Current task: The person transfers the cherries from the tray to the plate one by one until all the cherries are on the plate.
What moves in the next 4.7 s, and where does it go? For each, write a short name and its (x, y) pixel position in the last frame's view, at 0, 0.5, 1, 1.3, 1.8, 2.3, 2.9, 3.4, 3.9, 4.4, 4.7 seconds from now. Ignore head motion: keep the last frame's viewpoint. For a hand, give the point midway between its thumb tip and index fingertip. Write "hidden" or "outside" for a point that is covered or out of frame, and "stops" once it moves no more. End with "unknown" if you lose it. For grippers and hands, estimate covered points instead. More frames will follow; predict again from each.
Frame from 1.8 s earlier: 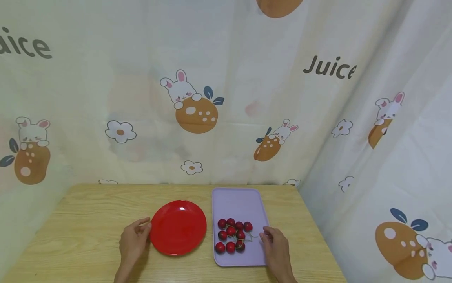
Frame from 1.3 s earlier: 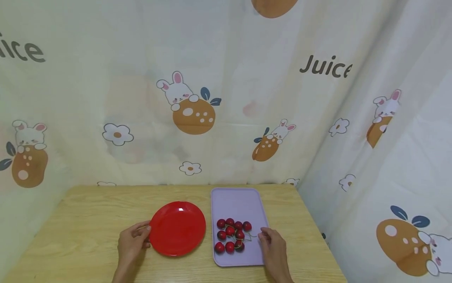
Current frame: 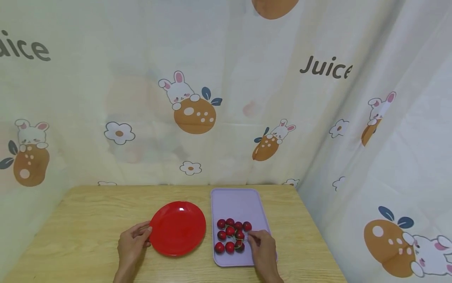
pair of red cherries: (239, 241) (239, 241) (240, 241) (240, 240) (242, 240) (244, 240) (246, 239) (250, 236) (249, 233) (244, 230) (242, 228)
right hand: (255, 232) (255, 231) (257, 230) (257, 230) (259, 230) (261, 230) (263, 230) (267, 228) (268, 225) (263, 224) (259, 222)

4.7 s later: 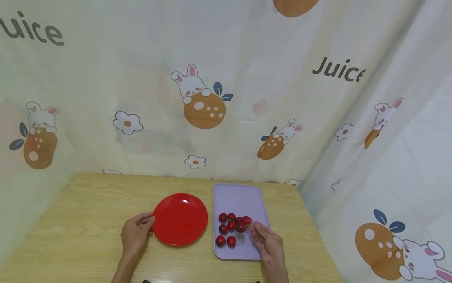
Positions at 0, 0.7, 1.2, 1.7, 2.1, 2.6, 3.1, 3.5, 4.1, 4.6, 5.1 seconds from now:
pair of red cherries: (244, 224) (239, 223) (235, 221) (232, 221) (229, 219) (227, 217) (221, 216) (216, 216) (212, 216) stops
right hand: (261, 219) (257, 217) (252, 216) (251, 217) (249, 216) (247, 215) (240, 211) (236, 211) (232, 210) stops

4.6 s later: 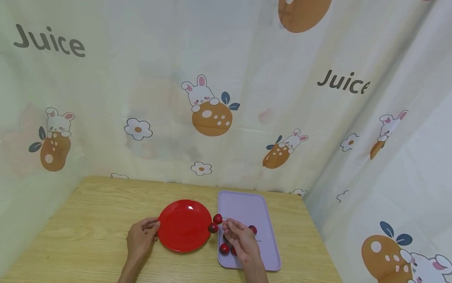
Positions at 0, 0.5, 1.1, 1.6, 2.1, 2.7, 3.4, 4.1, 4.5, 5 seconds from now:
pair of red cherries: (215, 223) (215, 223) (214, 223) (213, 226) (213, 226) (211, 225) (206, 226) (201, 225) (198, 225) (194, 225)
right hand: (234, 218) (234, 217) (232, 218) (232, 219) (231, 219) (230, 219) (225, 219) (221, 218) (218, 217) (214, 217)

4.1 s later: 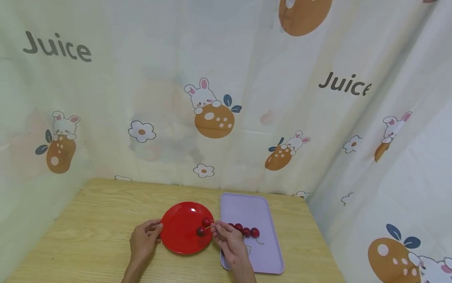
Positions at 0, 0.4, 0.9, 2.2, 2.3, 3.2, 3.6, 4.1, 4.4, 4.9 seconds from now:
pair of red cherries: (203, 227) (200, 227) (196, 227) (186, 227) (186, 227) (185, 226) (183, 228) (180, 227) (178, 226) (175, 227)
right hand: (223, 220) (220, 220) (216, 219) (207, 219) (207, 218) (205, 219) (203, 219) (200, 218) (198, 217) (195, 217)

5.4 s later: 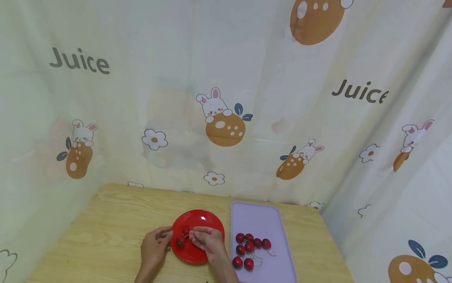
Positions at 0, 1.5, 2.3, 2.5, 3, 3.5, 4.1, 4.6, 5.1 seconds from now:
right hand: (202, 226) (203, 228) (201, 231) (201, 231) (203, 229) (209, 227) (226, 227) (239, 229) (248, 232)

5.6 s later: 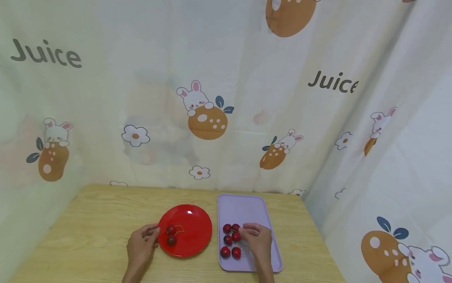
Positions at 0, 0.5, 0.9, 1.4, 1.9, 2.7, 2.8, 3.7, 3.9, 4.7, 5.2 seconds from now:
right hand: (248, 224) (257, 228) (258, 232) (256, 239) stops

